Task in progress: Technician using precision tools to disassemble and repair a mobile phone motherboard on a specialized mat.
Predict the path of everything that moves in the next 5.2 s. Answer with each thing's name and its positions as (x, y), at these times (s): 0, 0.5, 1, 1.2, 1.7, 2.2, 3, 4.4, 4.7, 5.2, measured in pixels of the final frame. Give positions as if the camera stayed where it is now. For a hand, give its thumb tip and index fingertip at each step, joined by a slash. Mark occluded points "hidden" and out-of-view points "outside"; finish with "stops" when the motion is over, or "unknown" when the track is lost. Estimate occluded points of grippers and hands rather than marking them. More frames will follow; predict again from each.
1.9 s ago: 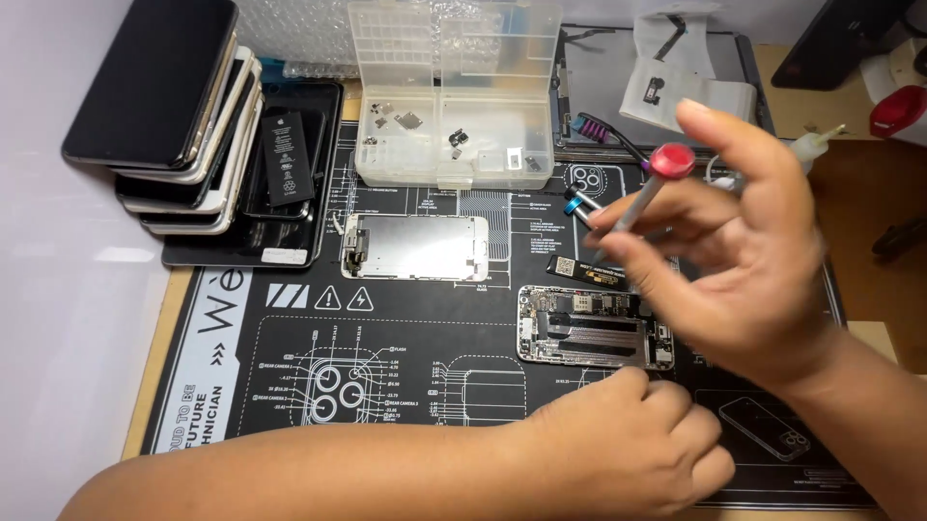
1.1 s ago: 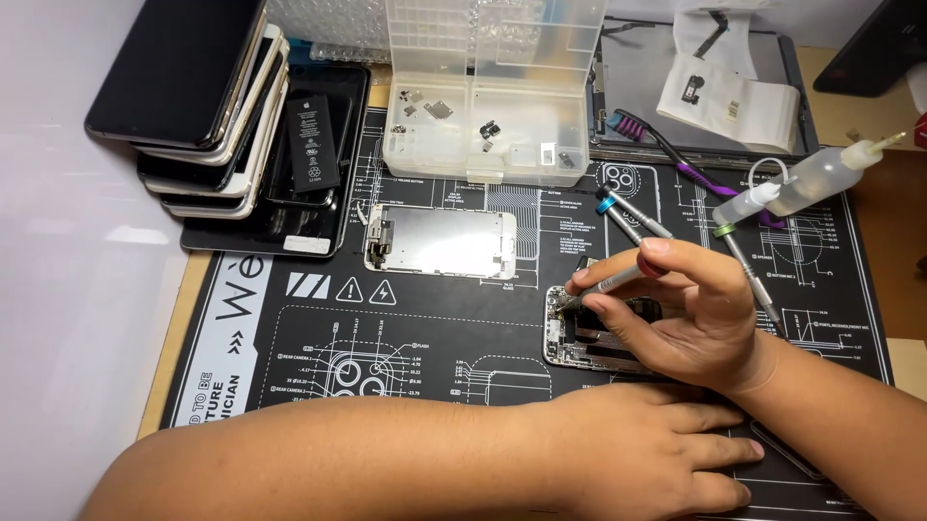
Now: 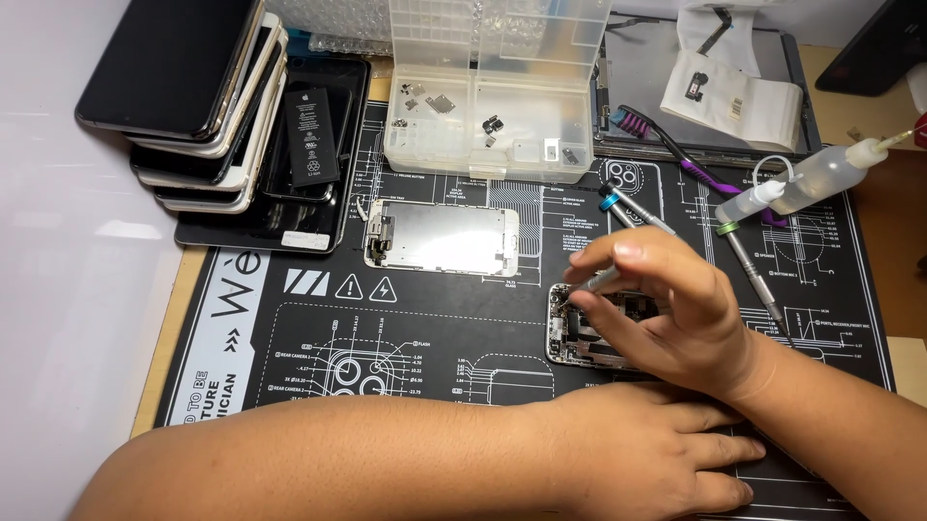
silver precision screwdriver with red cap: (598, 281) (603, 281) (606, 278) (608, 278) (624, 268) (689, 213) (650, 103) (624, 100) (644, 84) (633, 98)
left hand: (704, 513)/(743, 494) (708, 510)/(740, 495) (708, 514)/(738, 494) (709, 516)/(736, 493) (675, 445)/(660, 437) (611, 398)/(611, 363) (609, 402)/(610, 364) (615, 397)/(603, 366) (612, 391)/(605, 366) (601, 373)/(604, 362)
right hand: (585, 303)/(623, 254) (592, 307)/(634, 253) (593, 309)/(645, 248) (588, 313)/(650, 245) (615, 294)/(673, 228) (656, 232)/(783, 137) (625, 112)/(637, 92) (599, 95)/(587, 100) (622, 76)/(603, 87) (610, 95)/(598, 96)

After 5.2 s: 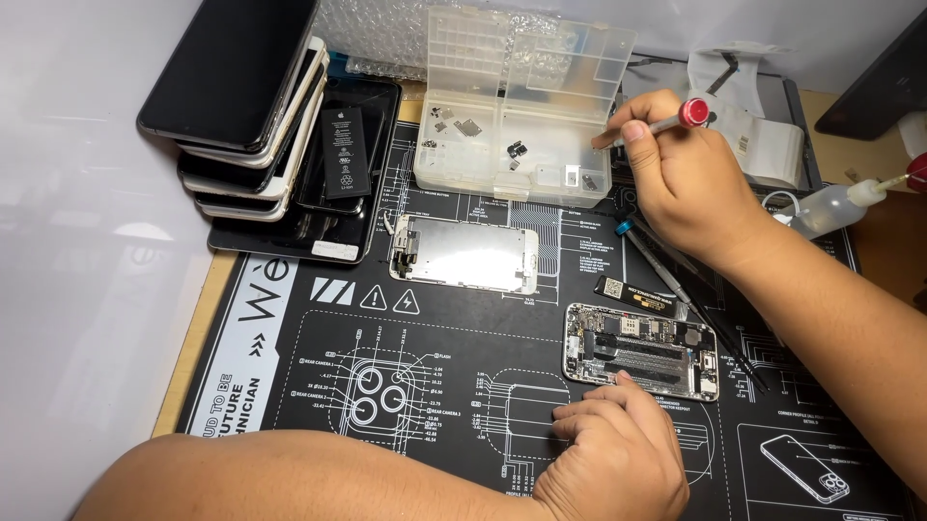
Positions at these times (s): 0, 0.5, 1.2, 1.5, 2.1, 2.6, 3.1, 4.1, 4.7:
silver precision screwdriver with red cap: (653, 129) (728, 155) (685, 244) (689, 257) (637, 325) (631, 314) stops
left hand: (617, 388)/(619, 378) (627, 413)/(627, 373) (638, 403)/(605, 378) (640, 402)/(627, 365) (650, 442)/(608, 391) (662, 442)/(607, 394) (652, 439)/(604, 408) (671, 446)/(608, 391) (669, 444)/(612, 382)
right hand: (632, 125)/(619, 125) (700, 138)/(676, 161) (686, 266)/(687, 244) (677, 272)/(699, 241) (627, 346)/(689, 300) (628, 334)/(678, 290) (610, 339)/(668, 293) (608, 341)/(670, 292) (613, 333)/(671, 291)

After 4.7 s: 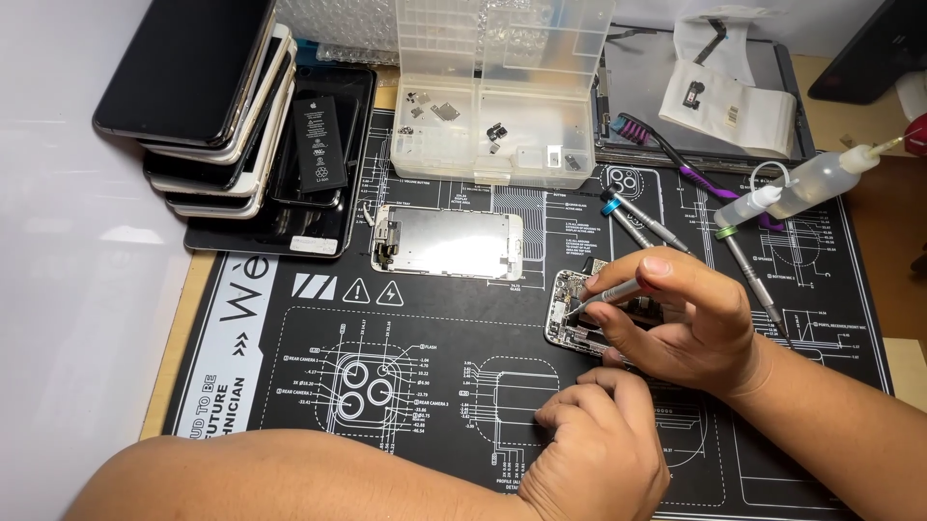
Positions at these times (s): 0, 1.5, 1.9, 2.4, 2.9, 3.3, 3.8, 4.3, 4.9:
silver precision screwdriver with red cap: (608, 295) (681, 240) (774, 200) (744, 192) (704, 304) (630, 315) (617, 323) stops
left hand: (661, 425)/(602, 365) (631, 384)/(615, 376) (659, 314)/(648, 288) (642, 254)/(613, 239) (611, 249)/(585, 253) (604, 250)/(581, 252) (603, 248)/(592, 246) (603, 239)/(589, 238) (595, 167)/(579, 188)
right hand: (598, 316)/(652, 270) (660, 257)/(743, 201) (752, 193)/(886, 154) (720, 189)/(838, 137) (669, 318)/(792, 298) (601, 333)/(674, 292) (588, 335)/(637, 302) (604, 333)/(638, 312) (593, 338)/(640, 301)

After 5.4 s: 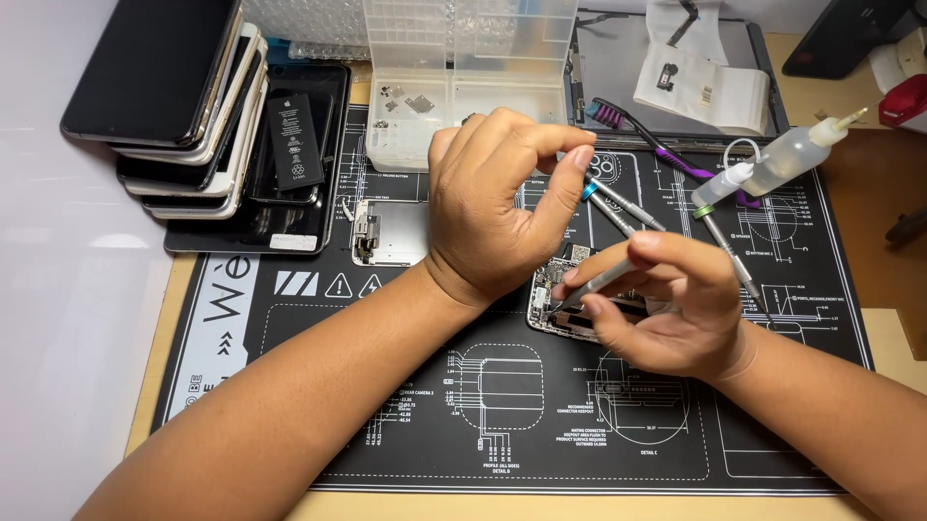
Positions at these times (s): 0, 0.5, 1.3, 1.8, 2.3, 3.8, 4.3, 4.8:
silver precision screwdriver with red cap: (600, 281) (728, 155) (729, 162) (698, 172) (645, 188) (601, 153) (660, 128) (666, 129)
left hand: (580, 147)/(587, 148) (610, 185)/(611, 181) (559, 136)/(555, 144) (499, 103)/(485, 118) (493, 105)/(481, 118) (496, 84)/(497, 101) (516, 121)/(500, 133) (481, 162)/(494, 170)
right hand: (589, 303)/(640, 244) (725, 153)/(840, 103) (710, 165)/(835, 114) (674, 179)/(807, 118) (631, 193)/(647, 185) (615, 163)/(605, 142) (683, 122)/(663, 123) (703, 112)/(675, 136)

